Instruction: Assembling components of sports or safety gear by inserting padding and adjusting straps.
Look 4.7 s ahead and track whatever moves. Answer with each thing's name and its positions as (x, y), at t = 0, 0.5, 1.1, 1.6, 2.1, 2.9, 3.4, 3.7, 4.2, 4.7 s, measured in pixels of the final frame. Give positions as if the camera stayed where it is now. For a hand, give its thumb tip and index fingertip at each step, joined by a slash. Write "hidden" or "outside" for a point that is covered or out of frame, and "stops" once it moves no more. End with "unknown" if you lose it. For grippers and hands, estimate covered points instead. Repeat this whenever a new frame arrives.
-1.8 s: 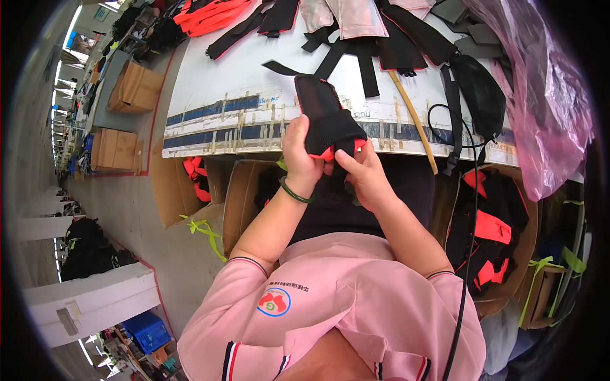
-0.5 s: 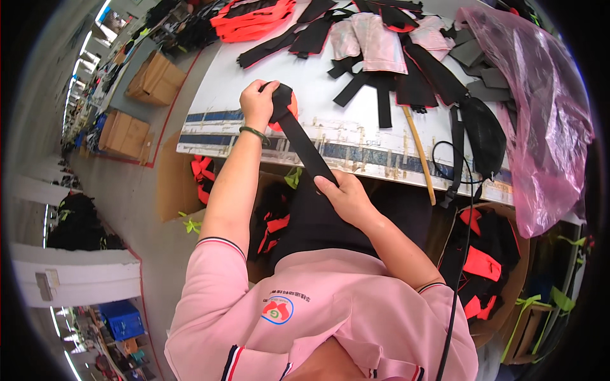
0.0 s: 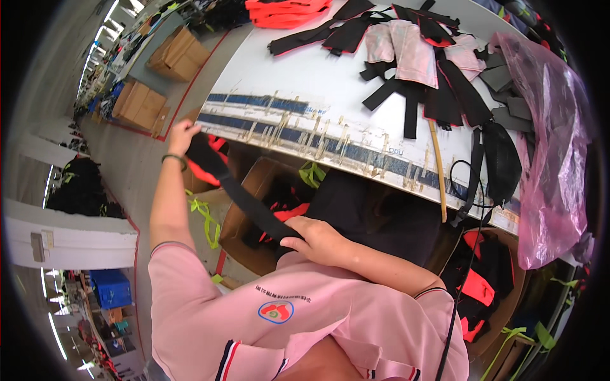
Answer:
black and orange strap sleeve: (294, 41) (294, 41) (294, 41) (296, 45) (270, 88) (275, 97) stops
black and orange strap sleeve: (464, 59) (464, 59) (464, 59) (458, 52) (447, 56) stops
black and orange strap sleeve: (347, 35) (347, 35) (342, 39) (344, 57) (329, 88) (337, 83) stops
black and orange strap sleeve: (417, 55) (417, 55) (417, 55) (412, 71) (409, 97) (413, 91) stops
pink-backed black strap sleeve: hidden (432, 8) (432, 8) (432, 8) (432, 8) (424, 22) (427, 20) (421, 54) stops
pink-backed black strap sleeve: (398, 40) (398, 40) (398, 40) (383, 51) (373, 78) (380, 75) stops
pink-backed black strap sleeve: (378, 43) (378, 43) (378, 43) (370, 61) (360, 91) (365, 84) stops
black and orange strap sleeve: (435, 30) (435, 30) (435, 30) (416, 43) (402, 61) (402, 70) stops
black and orange strap sleeve: (353, 9) (353, 9) (353, 9) (357, 20) (341, 36) stops
black and orange strap sleeve: (443, 101) (443, 101) (443, 101) (439, 118) (439, 153) (442, 165) stops
black and orange strap sleeve: (465, 92) (465, 92) (465, 92) (436, 90) (446, 97) (450, 80) stops
left hand: (199, 127)/(192, 132) (270, 97)/(271, 99) (348, 20)/(335, 12) (362, 47)/(351, 37) (344, 83)/(327, 68) unknown
right hand: (285, 241)/(285, 225) (454, 96)/(458, 92) (441, 18)/(457, 18) (402, 37)/(409, 33) (386, 59)/(392, 51) (410, 31)/(412, 31) (444, 28)/(438, 14) (456, 44)/(467, 34) (440, 56)/(459, 52) (456, 61)/(460, 61)

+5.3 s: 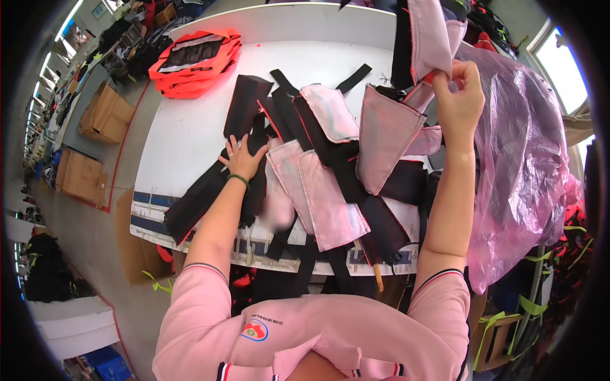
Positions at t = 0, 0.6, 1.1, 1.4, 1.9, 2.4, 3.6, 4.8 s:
black and orange strap sleeve: (193, 203) (182, 214) (212, 193) (199, 228) (257, 265) (294, 257) (306, 266) (294, 285)
black and orange strap sleeve: (386, 138) (326, 246) (320, 270) (328, 235) (342, 252) stops
pink-backed black strap sleeve: (426, 40) (351, 142) (397, 248) stops
left hand: (267, 149)/(244, 136) (236, 169)/(224, 159) (212, 207)/(201, 189) (202, 220)/(193, 205) (251, 226)/(236, 208) (303, 283)/(300, 261) (273, 270)/(286, 263) (268, 270)/(283, 263)
right hand: (441, 68)/(450, 73) (368, 174)/(371, 161) (309, 269)/(318, 239) (318, 234)/(328, 203) (274, 302)/(271, 270) (317, 279)/(319, 257) (318, 274)/(314, 270) (313, 285)/(312, 284)

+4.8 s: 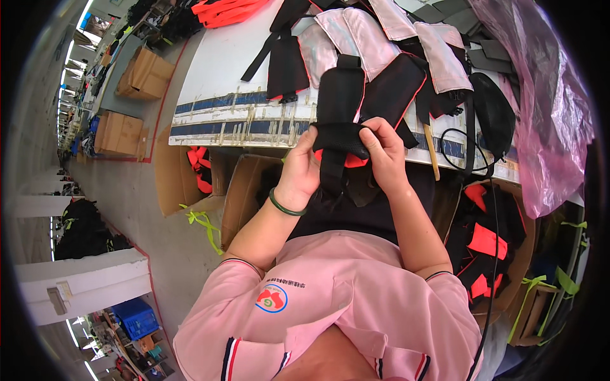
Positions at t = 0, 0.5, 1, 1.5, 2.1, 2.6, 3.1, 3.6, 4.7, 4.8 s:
black and orange strap sleeve: (340, 119) (344, 127) (323, 117) (339, 130) (317, 107) (246, 105) (197, 190) hidden hidden hidden
black and orange strap sleeve: (393, 91) (393, 91) (393, 91) (393, 91) (393, 91) (393, 91) (393, 91) (389, 96) (380, 119) (380, 120)
left hand: (311, 128)/(328, 124) (297, 125)/(326, 121) (287, 110)/(306, 116) (329, 119)/(341, 125) (319, 89)/(309, 99) (232, 75)/(228, 86) (176, 158)/(171, 168) (306, 125)/(304, 116) (348, 145)/(353, 131) (347, 145)/(353, 133)
right hand: (362, 132)/(360, 134) (389, 118)/(377, 126) (357, 140)/(322, 141) (329, 167)/(333, 148) (319, 153)/(331, 154) (298, 191)/(309, 202) (316, 196)/(318, 182) (386, 134)/(392, 131) (383, 144)/(377, 143) (382, 144)/(376, 145)

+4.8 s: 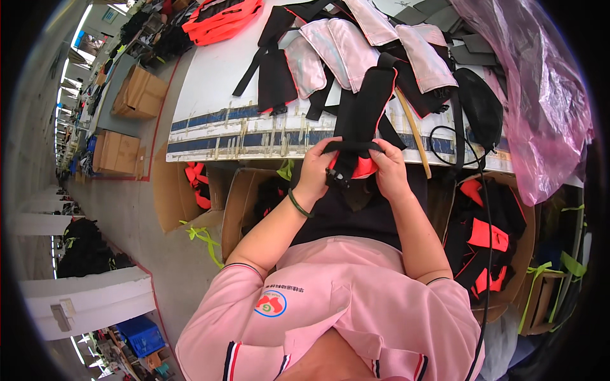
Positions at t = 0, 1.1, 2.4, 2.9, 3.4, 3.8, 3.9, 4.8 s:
black and orange strap sleeve: (362, 124) (355, 132) (334, 135) (330, 119) (324, 132) (275, 113) (268, 116) hidden
left hand: (335, 152)/(340, 140) (325, 142)/(336, 140) (299, 124)/(318, 118) (310, 123)/(310, 116) (325, 125)/(324, 135) (259, 85)/(255, 95) (250, 88)/(247, 98) (236, 140)/(230, 132)
right hand: (369, 147)/(363, 149) (389, 128)/(365, 124) (367, 127)/(352, 129) (330, 160)/(341, 139) (319, 172)/(340, 142) (304, 174)/(320, 175) (302, 181)/(317, 181) (295, 215)/(291, 201)

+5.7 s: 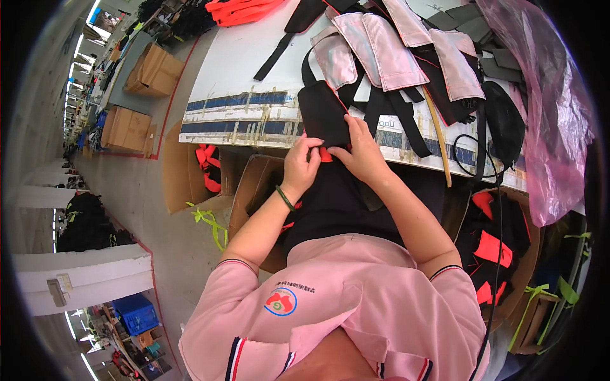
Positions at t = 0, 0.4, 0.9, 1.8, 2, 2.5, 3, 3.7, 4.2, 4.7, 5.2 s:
black and orange strap sleeve: (324, 116) (319, 122) (329, 129) (340, 140) (344, 134) (346, 144) (355, 140) (361, 143) (340, 125) (345, 130) (333, 127)
left hand: (316, 147)/(318, 143) (315, 153)/(316, 146) (313, 151)/(310, 136) (312, 138)/(330, 137) (320, 131)/(339, 129) (307, 131)/(339, 128) (315, 127)/(343, 126) (315, 128)/(345, 123) (317, 122)/(320, 119) (335, 127)/(340, 132) (316, 102)/(316, 110)
right hand: (335, 150)/(350, 117) (334, 150)/(337, 138) (346, 143)/(339, 133) (356, 131)/(343, 134) (369, 127)/(357, 130) (382, 128)/(370, 133) (395, 119)/(372, 121) (395, 122)/(382, 122) (347, 145)/(359, 123) (341, 157)/(351, 126) (337, 157)/(351, 139)

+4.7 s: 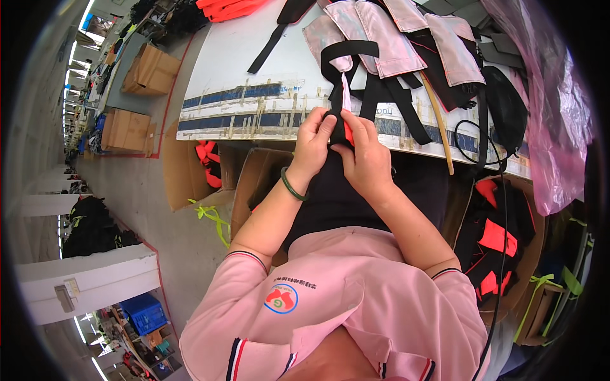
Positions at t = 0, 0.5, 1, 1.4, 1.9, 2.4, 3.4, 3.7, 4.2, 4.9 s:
black and orange strap sleeve: (340, 119) (328, 116) (271, 105) (211, 147) hidden hidden hidden hidden hidden hidden
black and orange strap sleeve: (390, 41) (390, 41) (390, 41) (390, 41) (390, 41) (389, 40) (393, 116) (389, 115) (380, 123) (377, 128)
left hand: (331, 116)/(337, 121) (311, 92)/(312, 100) (253, 77)/(252, 88) (184, 110)/(183, 119) (218, 198)/(214, 202) (282, 137)/(284, 133) (372, 139)/(366, 116) (388, 170)/(379, 130) (339, 128)/(349, 127) (340, 133)/(356, 135)
right hand: (338, 147)/(347, 114) (334, 147)/(349, 129) (312, 182)/(328, 181) (305, 227)/(313, 219) (397, 90)/(399, 66) (396, 71)/(388, 51) (405, 156)/(418, 127) (401, 150)/(394, 132) (382, 142)/(382, 132) (396, 132)/(380, 131)

